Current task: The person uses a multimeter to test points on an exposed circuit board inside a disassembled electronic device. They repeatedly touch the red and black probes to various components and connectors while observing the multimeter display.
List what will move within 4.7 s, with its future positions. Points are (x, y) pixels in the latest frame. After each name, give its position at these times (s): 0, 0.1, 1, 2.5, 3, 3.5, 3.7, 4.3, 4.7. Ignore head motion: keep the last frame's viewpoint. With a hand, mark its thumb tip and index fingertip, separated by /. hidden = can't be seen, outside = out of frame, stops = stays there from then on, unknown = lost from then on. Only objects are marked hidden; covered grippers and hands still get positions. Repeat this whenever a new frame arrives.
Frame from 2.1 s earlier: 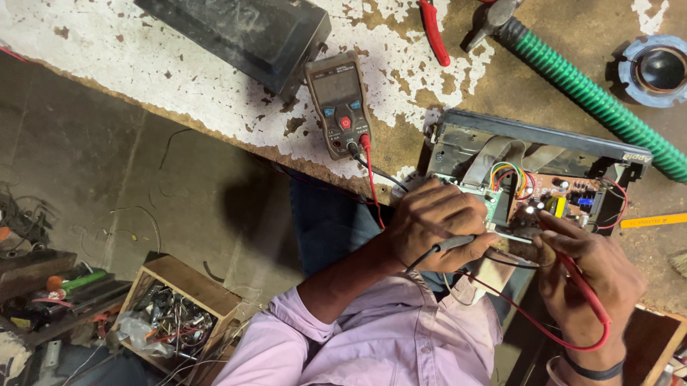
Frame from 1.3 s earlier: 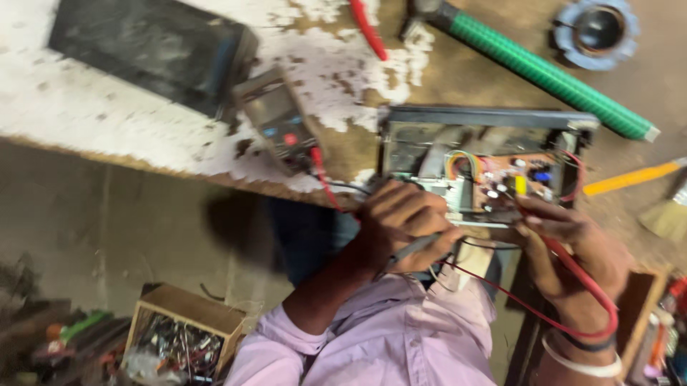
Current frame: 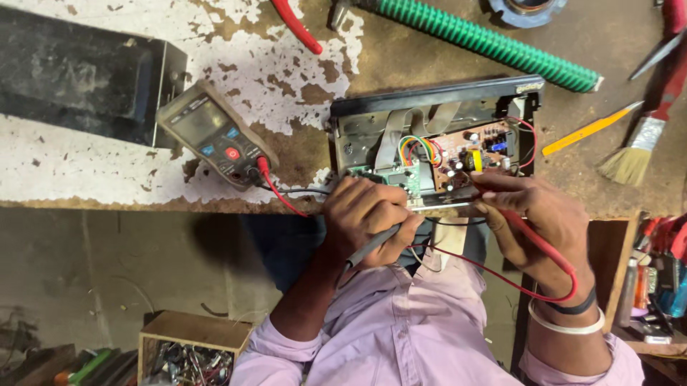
red multimeter probe: (531, 235) (526, 231) (515, 220) (517, 227) (512, 223) (505, 213) (500, 220) (501, 221) (504, 225)
black multimeter probe: (374, 243) (374, 242) (386, 234) (373, 245) (382, 239) stops
right hand: (477, 202)/(500, 201) (475, 203)/(494, 200) (471, 197)/(484, 197) (469, 199)/(485, 198) (469, 200)/(480, 196) (468, 203)/(488, 204) (466, 203)/(483, 205) (467, 204)/(486, 211) (462, 201)/(482, 204)

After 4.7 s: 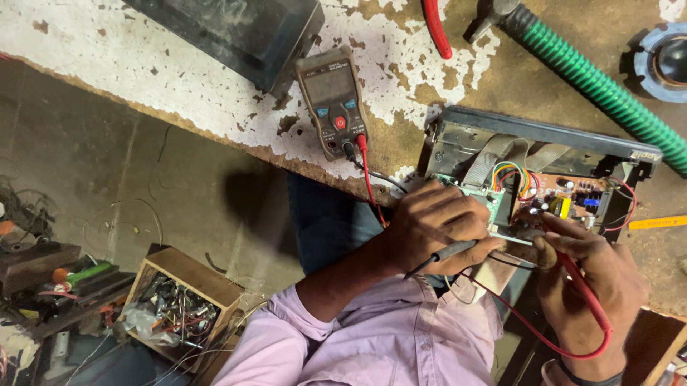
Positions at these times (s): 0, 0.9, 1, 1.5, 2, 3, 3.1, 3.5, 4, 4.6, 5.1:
red multimeter probe: (576, 278) (575, 280) (581, 284) (571, 277) (581, 277) (576, 279) (581, 280) (667, 245) (617, 280) (597, 261) (622, 279)
black multimeter probe: (454, 250) (455, 250) (451, 252) (443, 250) (451, 247) (452, 248) (452, 247) (452, 248) (451, 250) (442, 250) (439, 250)
right hand: (538, 240)/(558, 250) (536, 236)/(556, 248) (540, 234)/(554, 246) (534, 232)/(549, 234) (549, 246)/(562, 256) (538, 241)/(554, 249) (541, 241)/(559, 249) (654, 264)/(644, 243) (578, 225)/(610, 207) (566, 225)/(579, 195) (580, 232)/(599, 207)

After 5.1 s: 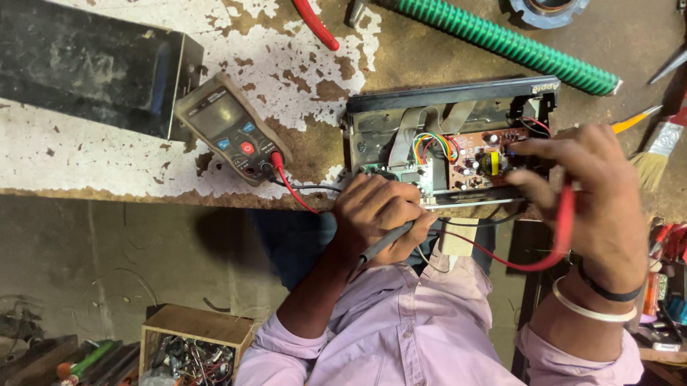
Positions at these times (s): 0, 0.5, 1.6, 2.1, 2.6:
red multimeter probe: (565, 214) hidden (578, 208) (671, 175) (613, 184)
right hand: (517, 180)/(528, 150) (613, 189)/(593, 175) (539, 185)/(540, 164) (618, 151)/(644, 133) (565, 160)/(577, 155)

